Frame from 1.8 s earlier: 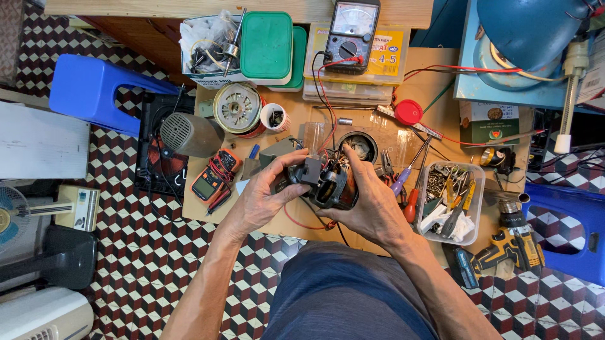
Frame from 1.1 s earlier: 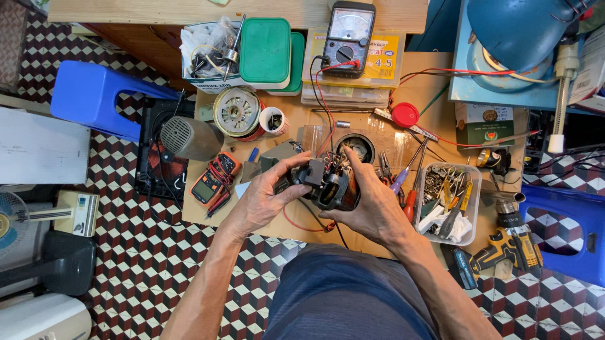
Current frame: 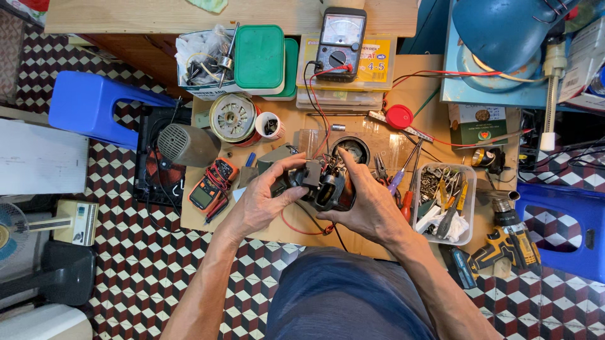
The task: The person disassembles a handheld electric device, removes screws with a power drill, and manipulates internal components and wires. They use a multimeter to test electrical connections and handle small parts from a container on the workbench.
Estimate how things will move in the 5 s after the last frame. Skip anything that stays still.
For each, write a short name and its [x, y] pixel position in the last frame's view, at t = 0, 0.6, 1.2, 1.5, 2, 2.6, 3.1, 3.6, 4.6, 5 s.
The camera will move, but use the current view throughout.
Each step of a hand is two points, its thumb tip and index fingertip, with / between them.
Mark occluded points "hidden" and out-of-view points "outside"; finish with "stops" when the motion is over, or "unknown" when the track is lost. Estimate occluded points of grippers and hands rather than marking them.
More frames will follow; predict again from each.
electric fan motor with wires and grey mounting arm: [328, 186] [337, 170] [352, 164] [354, 162] [352, 160] [353, 159] [353, 160] [354, 161] [351, 160] [350, 163]
left hand: [305, 192]/[305, 162] [316, 154]/[319, 137] [356, 136]/[356, 134] [360, 133]/[359, 135] [364, 134]/[359, 133] [359, 134]/[356, 127] [356, 128]/[357, 126] [352, 128]/[357, 126] [350, 123]/[354, 128] [348, 125]/[352, 130]
right hand: [321, 220]/[342, 147] [326, 191]/[357, 136] [353, 174]/[382, 146] [353, 169]/[383, 149] [351, 165]/[383, 147] [348, 164]/[379, 144] [351, 169]/[373, 150] [356, 167]/[373, 152] [373, 144]/[369, 143] [368, 147]/[365, 147]

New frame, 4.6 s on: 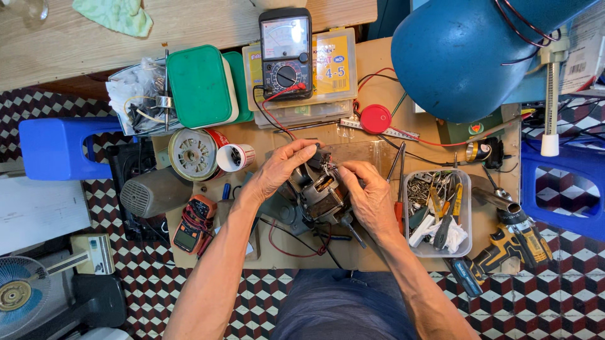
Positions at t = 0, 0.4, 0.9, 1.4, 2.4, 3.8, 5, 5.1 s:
left hand: [313, 149]/[323, 146] [312, 150]/[322, 147] [311, 151]/[321, 148] [313, 153]/[321, 150] [319, 173]/[319, 150] [323, 178]/[313, 156] [323, 173]/[317, 151] [323, 173]/[316, 152]
right hand: [343, 171]/[340, 166] [339, 172]/[339, 168] [338, 173]/[338, 170] [347, 174]/[343, 171] [321, 202]/[341, 173] [335, 192]/[339, 174] [345, 181]/[338, 170] [348, 178]/[343, 169]

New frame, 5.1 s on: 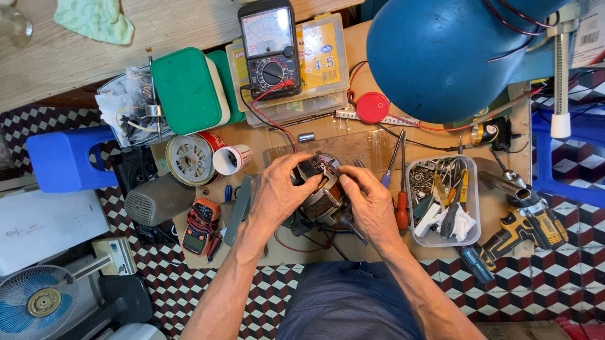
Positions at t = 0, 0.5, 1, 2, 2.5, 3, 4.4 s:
electric fan motor with wires and grey mounting arm: [320, 191] [323, 195] [324, 187] [320, 191] [310, 181] [310, 182] [314, 186]
left hand: [316, 178]/[308, 155] [317, 181]/[308, 151] [319, 207]/[315, 155] [322, 210]/[313, 160] [321, 209]/[295, 147] [320, 211]/[297, 157] [320, 213]/[306, 161]
right hand: [343, 181]/[338, 171] [352, 183]/[351, 172] [329, 213]/[344, 174] [325, 175]/[333, 151] [320, 177]/[325, 157] [323, 176]/[332, 161] [323, 188]/[330, 158]

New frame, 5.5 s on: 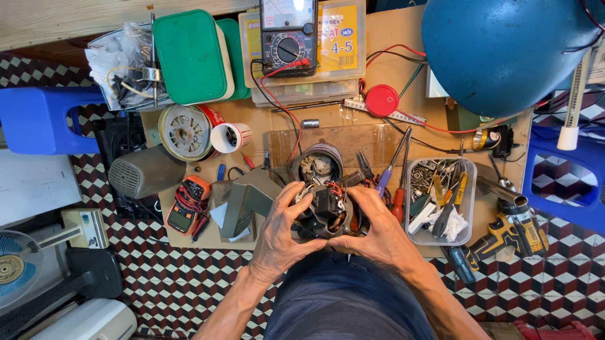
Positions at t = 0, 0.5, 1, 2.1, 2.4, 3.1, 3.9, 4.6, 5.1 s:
electric fan motor with wires and grey mounting arm: [325, 209] [324, 220] [323, 225] [316, 235] [305, 249] [323, 254] [347, 227] [341, 225] [345, 222]
left hand: [325, 244]/[310, 196] [329, 254]/[311, 212] [327, 257]/[303, 222] [302, 245]/[293, 229] [289, 261]/[259, 247] [315, 279]/[296, 256] [347, 242]/[323, 233] [347, 242]/[309, 226] [350, 238]/[317, 216]
right hand: [334, 246]/[348, 189] [336, 257]/[348, 197] [336, 260]/[344, 200] [326, 266]/[336, 207] [321, 274]/[330, 218] [345, 269]/[343, 220] [365, 243]/[358, 198] [361, 239]/[351, 197] [370, 236]/[365, 196]

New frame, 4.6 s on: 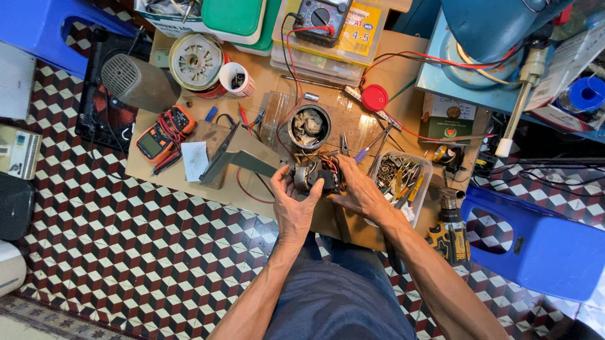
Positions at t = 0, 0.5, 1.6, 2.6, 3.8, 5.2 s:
right hand: [329, 199]/[333, 155] [337, 200]/[344, 157] [392, 167]/[389, 157] [393, 164]/[389, 155] [391, 163]/[387, 154] [399, 163]/[396, 156]

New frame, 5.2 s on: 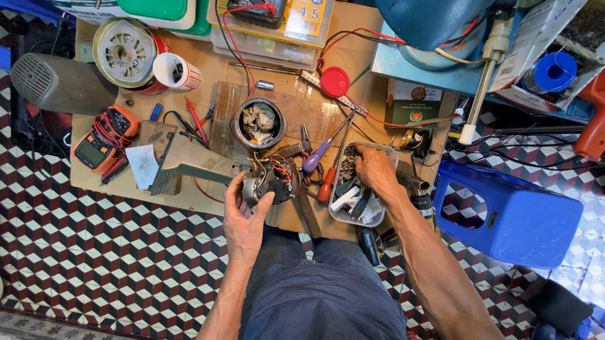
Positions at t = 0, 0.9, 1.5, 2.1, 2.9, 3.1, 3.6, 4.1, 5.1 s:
right hand: [359, 158]/[356, 149] [360, 169]/[353, 162] [357, 158]/[352, 149] [357, 171]/[349, 166] [361, 159]/[355, 151] [358, 156]/[354, 152] [360, 156]/[358, 156] [351, 156]/[353, 156] [362, 153]/[362, 156]

